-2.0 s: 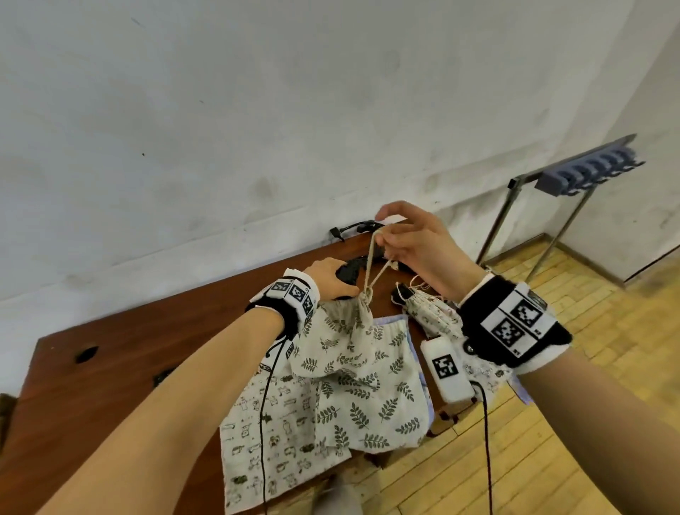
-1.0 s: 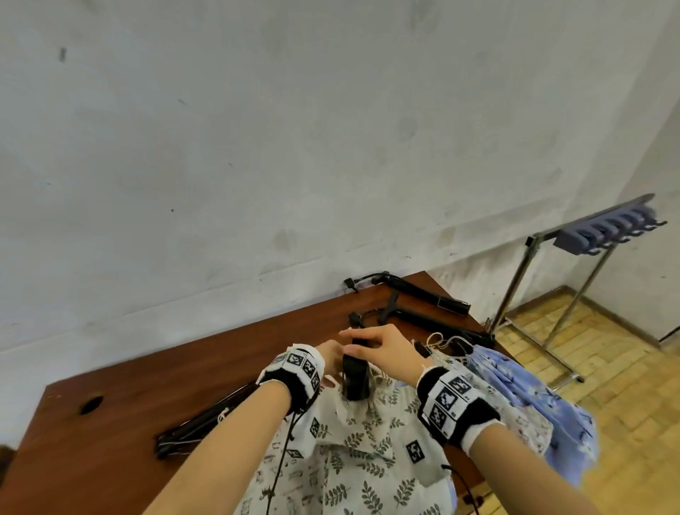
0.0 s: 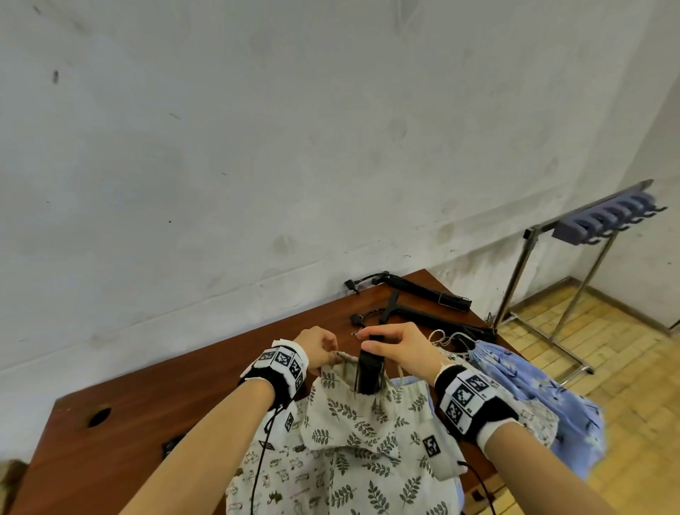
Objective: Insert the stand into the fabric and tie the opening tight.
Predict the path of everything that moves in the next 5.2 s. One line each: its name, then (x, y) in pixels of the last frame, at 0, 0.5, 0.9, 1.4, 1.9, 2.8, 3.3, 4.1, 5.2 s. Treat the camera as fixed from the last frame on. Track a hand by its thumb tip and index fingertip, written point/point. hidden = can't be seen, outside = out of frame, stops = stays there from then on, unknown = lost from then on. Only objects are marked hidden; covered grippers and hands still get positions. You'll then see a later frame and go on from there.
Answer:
leaf-print drawstring bag: (348, 416) (356, 420) (369, 412) (383, 431) (386, 414) (411, 370) (420, 292) (479, 345) (438, 348)
black pump-like stand: (370, 370) (385, 366) (378, 361) (379, 355) (376, 335) (416, 314) (420, 264) (457, 328) hidden
second black pump-like stand: (173, 445) (173, 445) (173, 445) (173, 445) (173, 445) (173, 445) (173, 445) (173, 445) (244, 386)
left hand: (341, 360)/(335, 356) (328, 352)/(335, 351) (341, 323)/(344, 324) (382, 303)/(391, 305) (381, 290)/(382, 283) (435, 334)/(433, 320) (436, 279)/(432, 263) (346, 397)/(346, 391) (269, 371)/(268, 363)
right hand: (364, 343)/(357, 334) (381, 342)/(375, 333) (369, 344)/(365, 339) (369, 340)/(369, 337) (381, 297)/(380, 286) (426, 272)/(417, 248) (427, 367)/(446, 315) (475, 384)/(494, 363) (384, 368)/(386, 347)

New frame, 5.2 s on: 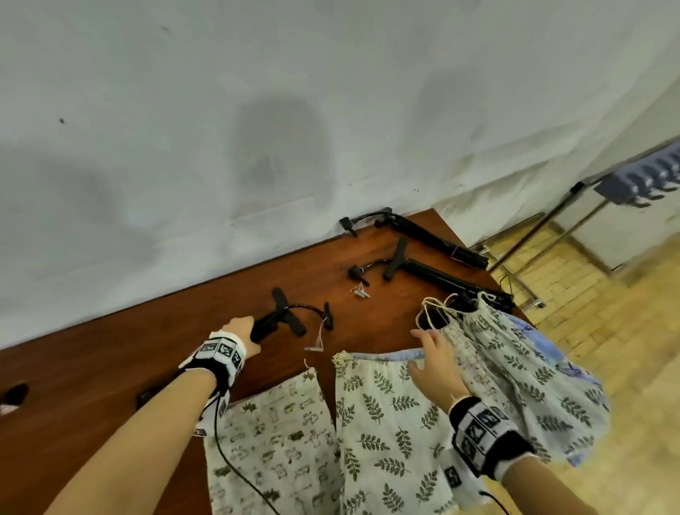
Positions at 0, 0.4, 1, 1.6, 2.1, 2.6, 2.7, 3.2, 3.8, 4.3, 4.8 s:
second leaf-print drawstring bag: (391, 435) (391, 435) (391, 435) (391, 435) (393, 426) (392, 428) (396, 427) (413, 402) (425, 376) (437, 361) (440, 337)
second black pump-like stand: (218, 350) (315, 292) (389, 333) (495, 314) (484, 327) (476, 345) (477, 348) (492, 368) (527, 362) (563, 371) (574, 365)
left hand: (257, 348)/(253, 335) (324, 308)/(327, 287) (407, 291)/(402, 276) (350, 343)/(347, 343) (369, 362)/(345, 361) (360, 365)/(351, 365) (371, 356)/(367, 357) (416, 311)/(419, 317) (442, 268)/(463, 279) (460, 257)/(473, 273) (469, 258)/(493, 243)
right hand: (409, 359)/(411, 330) (351, 329)/(401, 257) (357, 326)/(399, 259) (472, 298)/(489, 266) (454, 325)/(464, 283) (445, 345)/(439, 299) (446, 350)/(437, 303) (463, 370)/(437, 325) (484, 359)/(457, 317) (508, 360)/(477, 312) (514, 352)/(477, 297)

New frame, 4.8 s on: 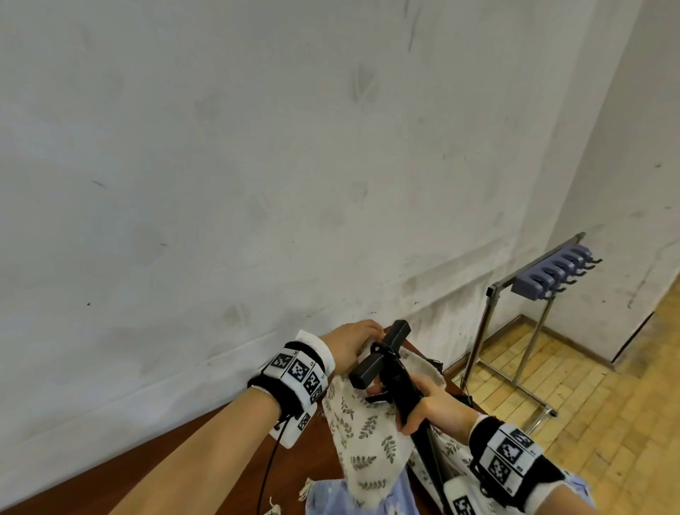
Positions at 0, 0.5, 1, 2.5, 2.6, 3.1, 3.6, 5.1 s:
second leaf-print drawstring bag: (367, 435) (372, 410) (383, 426) (361, 426) (361, 425) (362, 475) (364, 497) (351, 471)
second black pump-like stand: (416, 425) (421, 437) (426, 447) (347, 346) (343, 347) (342, 400) (348, 415) (356, 369)
left hand: (364, 358)/(382, 344) (373, 361)/(400, 320) (379, 406)/(423, 383) (351, 351)/(348, 351) (348, 356)/(345, 352) unknown
right hand: (402, 430)/(375, 389) (412, 454)/(382, 423) (394, 436)/(394, 437) (386, 421)/(387, 431) (388, 403)/(388, 417) (355, 443)/(347, 380) (347, 438)/(338, 399) (346, 367)/(347, 338)

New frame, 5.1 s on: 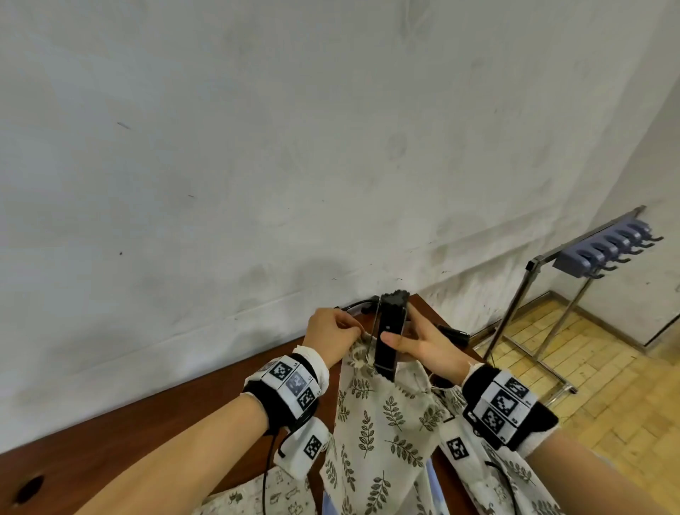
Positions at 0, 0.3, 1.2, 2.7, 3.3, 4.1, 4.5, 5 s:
second leaf-print drawstring bag: (377, 435) (373, 439) (367, 445) (381, 433) (363, 470) (361, 463) (367, 464) (373, 454)
second black pump-like stand: (389, 338) (383, 339) (371, 358) (360, 361) (366, 371) (363, 379) (366, 366) (371, 378)
left hand: (354, 328)/(364, 330) (348, 340)/(354, 339) (372, 367)/(360, 365) (367, 374)/(349, 361) (365, 400)/(363, 364) (328, 349)/(337, 356) (367, 302)/(370, 314) (384, 364)/(403, 308)
right hand: (379, 335)/(380, 305) (371, 328)/(377, 307) (358, 370)/(370, 333) (421, 369)/(420, 360) (363, 361)/(353, 336) (360, 363)/(362, 352) (360, 363)/(365, 353) (388, 344)/(373, 326)

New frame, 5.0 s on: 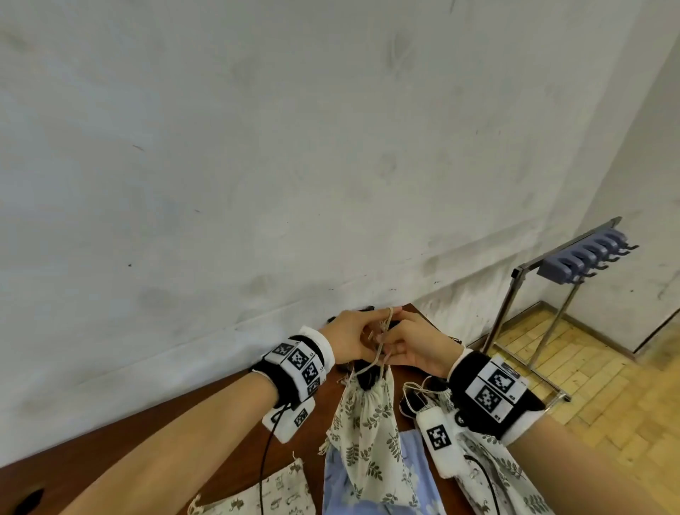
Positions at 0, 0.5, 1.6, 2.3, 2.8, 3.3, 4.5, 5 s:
second leaf-print drawstring bag: (370, 441) (374, 429) (463, 401) (459, 448) (435, 475) (404, 481) stops
second black pump-like stand: (368, 376) (375, 381) (421, 310) (416, 365) (392, 393) (349, 407) stops
blue floral drawstring bag: (409, 478) (409, 478) (409, 478) (387, 472) (340, 434) (272, 400) (313, 374) (299, 361)
third black pump-like stand: (394, 318) (394, 318) (394, 318) (394, 318) (394, 318) (394, 318) (387, 257) (392, 230)
left hand: (379, 362)/(395, 310) (393, 373)/(392, 332) (444, 328)/(449, 316) (357, 425)/(353, 417) (309, 408)/(311, 404) (281, 376)/(280, 384) (285, 353)/(296, 356) (319, 319)/(325, 302)
right hand: (382, 342)/(368, 326) (385, 323)/(383, 304) (466, 296)/(470, 272) (449, 450)/(448, 435) (426, 477)/(432, 462) (379, 403)/(393, 390) (419, 335)/(416, 321) (425, 349)/(414, 327)

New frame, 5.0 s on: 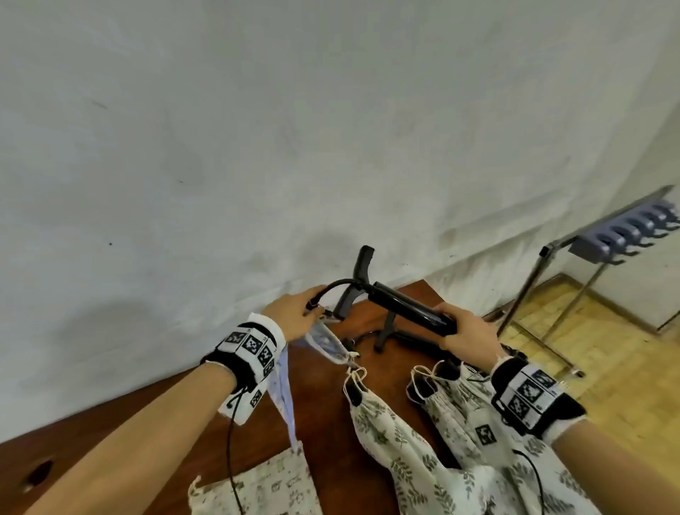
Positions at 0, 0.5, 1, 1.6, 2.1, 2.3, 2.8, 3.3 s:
blue floral drawstring bag: (292, 366) (356, 399) (368, 424) (354, 437) (383, 468) (395, 467) (397, 438) (374, 401)
third black pump-like stand: (416, 311) (422, 373) (431, 415) (444, 415) (463, 416) (468, 407) (489, 404) (478, 438)
left hand: (321, 306)/(329, 287) (381, 325)/(386, 323) (406, 355)/(421, 347) (395, 397)/(390, 373) (413, 396)/(424, 373) (421, 390)/(424, 349) (397, 346)/(413, 348) (377, 347)/(417, 324)
right hand: (439, 343)/(428, 318) (395, 379)/(405, 341) (399, 352)/(426, 328) (391, 369)/(406, 350) (405, 373)/(429, 336) (415, 365)/(442, 324) (437, 360)/(450, 352) (427, 419)/(427, 407)

